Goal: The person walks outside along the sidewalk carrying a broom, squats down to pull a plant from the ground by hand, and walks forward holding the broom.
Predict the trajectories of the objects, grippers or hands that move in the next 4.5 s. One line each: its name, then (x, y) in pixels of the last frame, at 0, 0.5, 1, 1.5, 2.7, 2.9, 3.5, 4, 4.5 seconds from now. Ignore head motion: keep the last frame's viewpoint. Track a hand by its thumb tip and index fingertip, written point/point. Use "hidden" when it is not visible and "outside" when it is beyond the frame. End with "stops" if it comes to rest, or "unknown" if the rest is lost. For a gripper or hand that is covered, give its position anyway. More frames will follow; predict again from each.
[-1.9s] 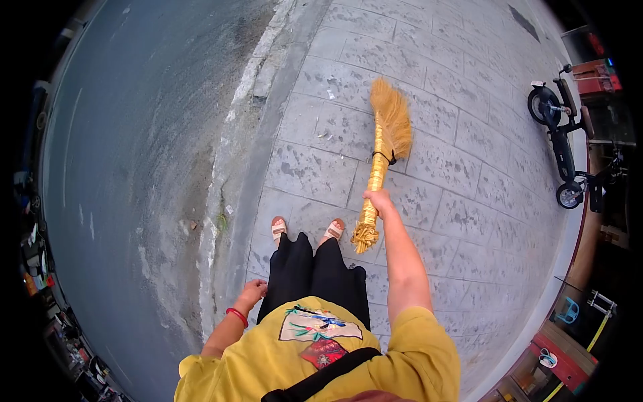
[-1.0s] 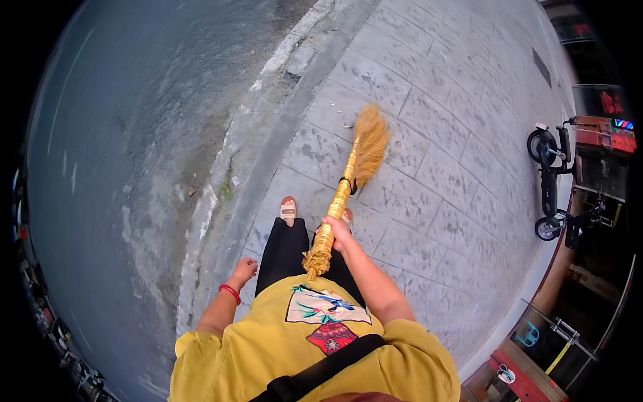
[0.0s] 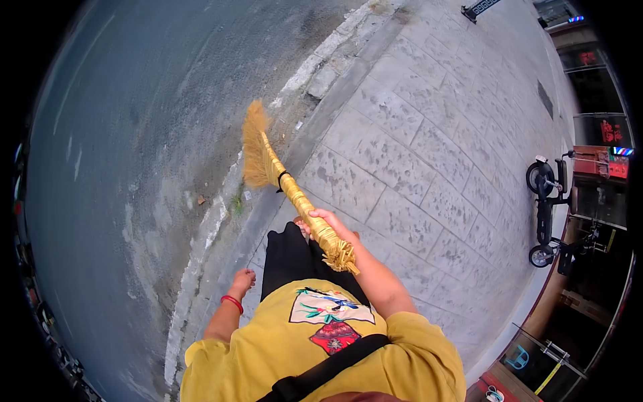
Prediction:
straw broom with gold-wrapped handle: (285, 181) (332, 182) (435, 144) (503, 169) (537, 157) (532, 154) (538, 114) (531, 108) (532, 90)
left hand: (255, 275)/(255, 274) (264, 251)/(265, 251) (345, 172)/(343, 173) (394, 136)/(389, 137) (469, 97)/(465, 98) (490, 110)/(487, 110) (530, 117)/(527, 119) (502, 95)/(499, 96) (530, 93)/(527, 97)
right hand: (310, 217)/(305, 221) (351, 219)/(346, 223) (442, 175)/(438, 178) (494, 190)/(489, 190) (532, 157)/(529, 160) (526, 148)/(523, 150) (539, 126)/(536, 126) (525, 106)/(523, 108) (533, 99)/(529, 99)

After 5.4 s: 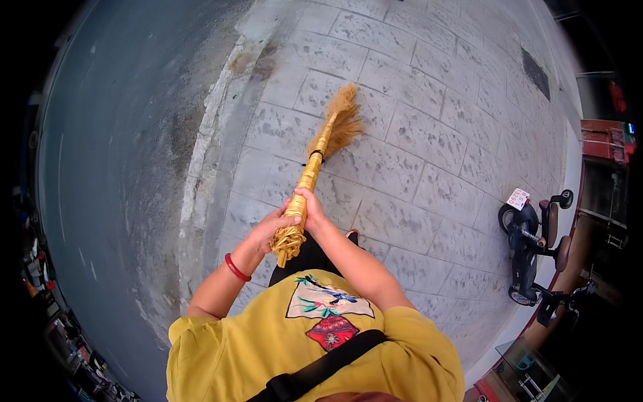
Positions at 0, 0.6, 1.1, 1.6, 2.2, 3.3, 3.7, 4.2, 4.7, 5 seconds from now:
straw broom with gold-wrapped handle: (314, 162) (264, 125) (384, 126) (436, 87) (515, 161) (558, 161) (569, 143) (576, 179) (581, 173) (589, 174)
left hand: (298, 219)/(301, 214) (247, 174)/(254, 174) (345, 185)/(349, 181) (441, 144)/(436, 147) (382, 98)/(378, 99) (479, 82)/(475, 82) (531, 97)/(526, 97) (532, 98)/(529, 98) (564, 115)/(561, 115) (562, 113)/(559, 113)
right hand: (297, 190)/(293, 194) (252, 153)/(252, 158) (351, 157)/(346, 161) (429, 118)/(419, 122) (507, 169)/(500, 169) (552, 155)/(548, 156) (567, 145)/(563, 144) (573, 175)/(570, 175) (580, 171)/(577, 172) (589, 176)/(586, 176)

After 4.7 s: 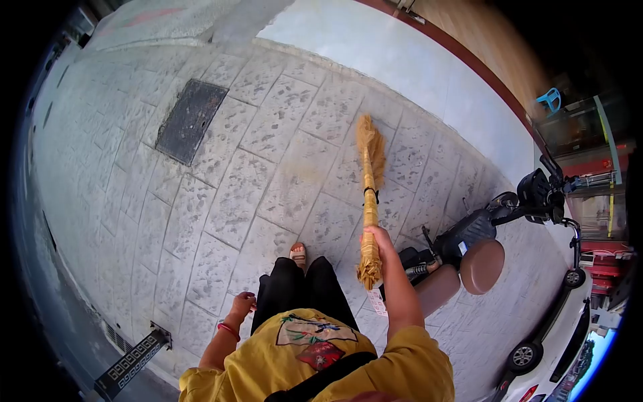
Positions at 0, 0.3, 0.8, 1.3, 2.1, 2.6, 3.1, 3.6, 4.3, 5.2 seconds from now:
straw broom with gold-wrapped handle: (370, 196) (378, 149) (348, 97) (293, 63) (307, 110) (228, 268) (201, 243) (186, 278) (141, 265) (189, 345)
left hand: (254, 299)/(255, 297) (248, 290)/(250, 289) (286, 233)/(286, 234) (299, 228)/(300, 230) (308, 251)/(309, 251) (303, 305)/(304, 304) (318, 329)/(318, 327) (314, 333)/(315, 332) (264, 339)/(265, 337) (248, 377)/(250, 375)
right hand: (367, 228)/(366, 230) (385, 186)/(383, 188) (372, 122)/(371, 125) (298, 83)/(302, 80) (329, 124)/(333, 129) (254, 285)/(260, 286) (229, 241)/(236, 244) (207, 289)/(212, 285) (164, 275)/(168, 272) (216, 357)/(220, 355)

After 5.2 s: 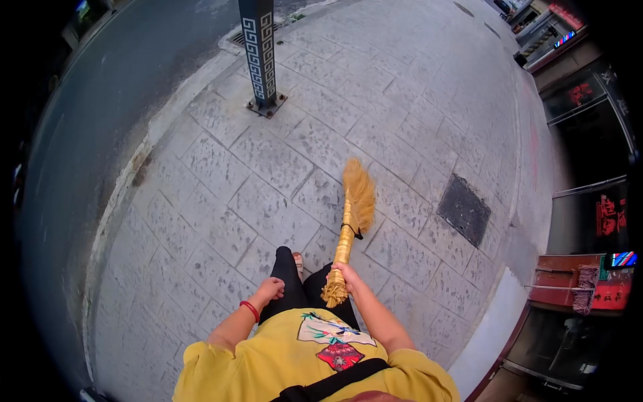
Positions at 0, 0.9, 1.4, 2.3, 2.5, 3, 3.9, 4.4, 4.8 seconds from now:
straw broom with gold-wrapped handle: (348, 230) (304, 293) (207, 219) (205, 166) (212, 148) (165, 149) (123, 160) (131, 163) (133, 169)
left hand: (283, 284)/(284, 285) (303, 312)/(299, 317) (215, 244)/(222, 248) (189, 302)/(191, 303) (184, 293)/(185, 295) (159, 260)/(162, 262) (128, 279)/(131, 280) (123, 265)/(126, 267) (114, 229)/(117, 229)
right hand: (333, 266)/(331, 268) (286, 320)/(279, 320) (213, 260)/(208, 263) (216, 196)/(220, 201) (212, 171)/(216, 177) (178, 165)/(178, 174) (127, 176)/(127, 185) (130, 185)/(134, 189) (129, 199)/(129, 208)

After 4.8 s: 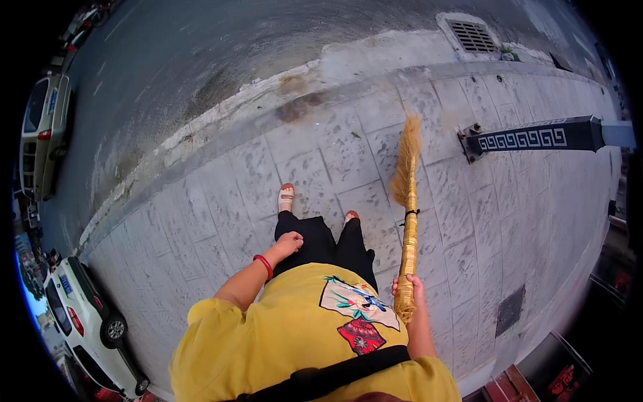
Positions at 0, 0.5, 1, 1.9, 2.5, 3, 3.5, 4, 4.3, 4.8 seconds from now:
straw broom with gold-wrapped handle: (411, 217) (298, 190) (271, 124) (262, 134) (214, 128) (220, 167) (312, 139) (441, 281) (464, 316) (487, 341)
left hand: (301, 241)/(301, 239) (264, 194)/(264, 200) (277, 158)/(277, 160) (244, 170)/(251, 169) (215, 157)/(217, 162) (242, 180)/(252, 187) (310, 184)/(312, 189) (363, 211)/(361, 206) (392, 201)/(389, 198) (485, 213)/(483, 210)
right hand: (409, 275)/(397, 280) (275, 200)/(263, 201) (262, 170)/(254, 171) (218, 170)/(214, 172) (197, 165)/(193, 170) (225, 187)/(225, 196) (294, 205)/(290, 203) (402, 312)/(394, 306) (438, 327)/(434, 319) (475, 344)/(474, 337)

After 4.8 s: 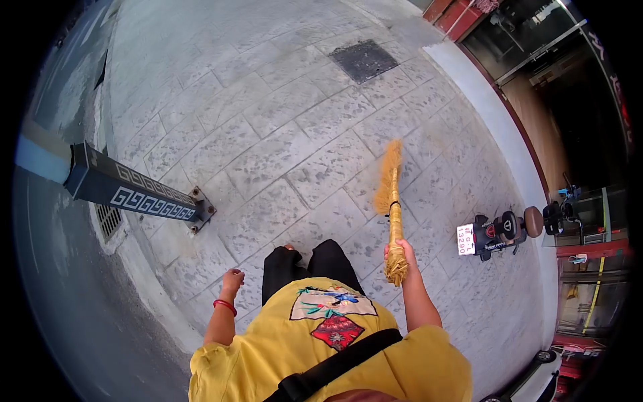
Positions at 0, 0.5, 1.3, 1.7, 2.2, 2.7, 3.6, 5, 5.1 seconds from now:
straw broom with gold-wrapped handle: (395, 209) (415, 130) (395, 62) (360, 33) (380, 13) (392, 8) outside outside outside
left hand: (242, 274)/(241, 273) (287, 209)/(285, 210) (295, 121)/(294, 125) (289, 67)/(288, 71) (294, 55)/(293, 59) (329, 28)/(327, 32) (339, 32)/(338, 35) (323, 65)/(323, 67) (316, 58)/(316, 61)
right hand: (398, 240)/(388, 246) (404, 143)/(401, 147) (399, 79)/(394, 83) (360, 42)/(356, 47) (385, 22)/(381, 25) (386, 11)/(386, 13) (344, 3)/(345, 5) outside outside

